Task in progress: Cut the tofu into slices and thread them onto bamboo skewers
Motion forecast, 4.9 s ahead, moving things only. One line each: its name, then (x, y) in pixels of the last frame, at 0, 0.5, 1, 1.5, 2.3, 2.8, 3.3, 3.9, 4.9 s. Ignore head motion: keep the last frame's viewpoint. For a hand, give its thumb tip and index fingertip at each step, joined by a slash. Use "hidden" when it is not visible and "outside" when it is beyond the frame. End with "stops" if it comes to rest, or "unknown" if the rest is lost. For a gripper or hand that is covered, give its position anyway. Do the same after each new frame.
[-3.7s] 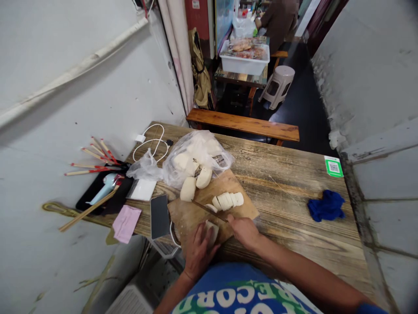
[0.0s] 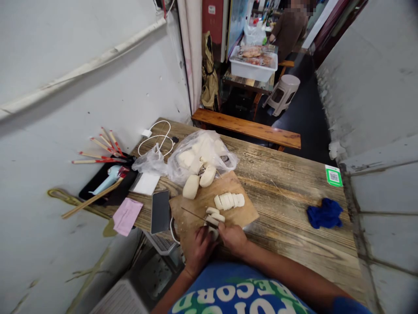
cleaver: (201, 218) (226, 247) (222, 244) (223, 247) (223, 251) (213, 243) (190, 228) (255, 207) (266, 222)
white tofu block: (212, 228) (209, 235) (208, 233) (208, 232) (206, 240) (205, 237) (205, 235) (204, 226) hidden
left hand: (214, 242)/(213, 234) (209, 248)/(207, 239) (208, 246)/(208, 238) (208, 246)/(210, 241) (206, 249)/(206, 239) (206, 248)/(206, 240) (206, 248)/(206, 243) (205, 233)/(199, 219) (196, 192)/(188, 180)
right hand: (223, 232)/(221, 229) (255, 257)/(246, 256) (250, 255)/(244, 255) unknown

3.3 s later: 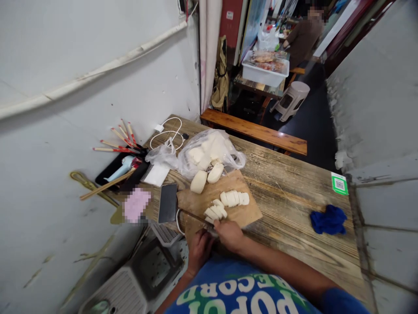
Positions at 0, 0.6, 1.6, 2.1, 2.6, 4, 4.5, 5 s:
cleaver: (197, 218) (260, 203) (270, 219) (216, 231) (216, 213) hidden hidden hidden
white tofu block: (210, 227) (209, 218) hidden hidden hidden hidden hidden hidden
white tofu block: (199, 182) (199, 182) (200, 177) (179, 224) (207, 226) hidden (209, 227) (208, 227)
left hand: (210, 239)/(210, 234) (210, 224)/(206, 211) (204, 185)/(198, 173) (181, 228)/(174, 216) (210, 238)/(204, 221) unknown
right hand: (216, 226)/(217, 224) (273, 225)/(274, 226) (284, 245)/(283, 248) (239, 233)/(241, 235) (236, 222)/(236, 224) unknown

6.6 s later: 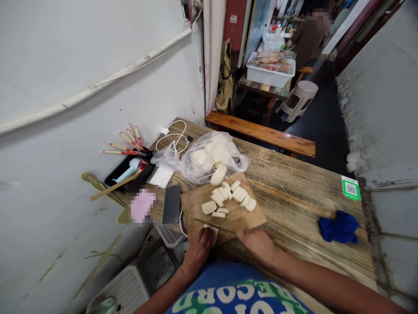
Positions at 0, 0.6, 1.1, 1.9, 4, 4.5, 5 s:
cleaver: (219, 228) (228, 237) (207, 226) (231, 237) (227, 244) (221, 238) (223, 240)
right hand: (248, 240)/(241, 237) (257, 246)/(250, 245) (227, 233)/(226, 231) (258, 246)/(251, 245) (254, 256)/(249, 257) (249, 248)/(244, 247) unknown

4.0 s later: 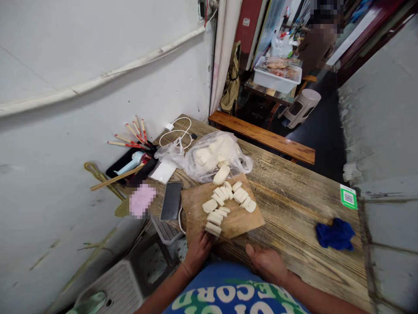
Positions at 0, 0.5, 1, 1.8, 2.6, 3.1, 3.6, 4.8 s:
cleaver: (229, 242) (223, 236) (225, 238) (227, 242) hidden hidden (273, 217) (292, 218)
left hand: (212, 243)/(217, 236) (210, 242)/(214, 236) (210, 243)/(215, 235) (207, 246)/(212, 239) (205, 246)/(210, 239) (207, 245)/(210, 237) (209, 243)/(210, 235) (226, 181)/(219, 170)
right hand: (256, 257)/(250, 257) (251, 248)/(246, 247) unknown

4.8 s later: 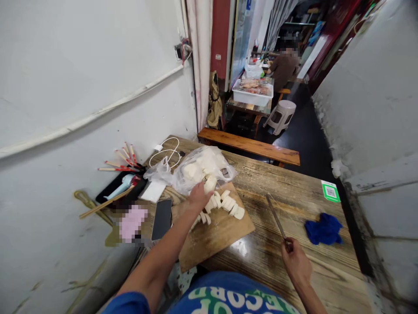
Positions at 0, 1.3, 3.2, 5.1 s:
cleaver: (277, 220) (225, 245) (228, 239) hidden
white tofu block: (210, 184) (208, 242) (209, 241) (211, 238)
left hand: (211, 192)/(205, 183) (208, 256)/(203, 238) (209, 252)/(209, 236) (213, 249)/(210, 235)
right hand: (284, 242)/(287, 242) (254, 259)/(249, 260) (249, 247)/(250, 251) unknown

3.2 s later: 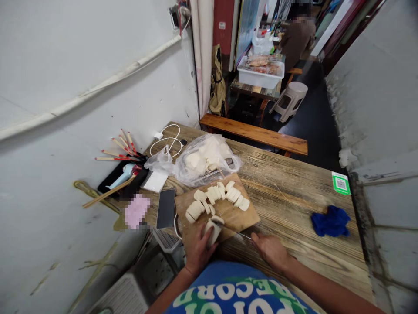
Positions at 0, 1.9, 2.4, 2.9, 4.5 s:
cleaver: (233, 231) hidden (221, 226) (237, 232) hidden

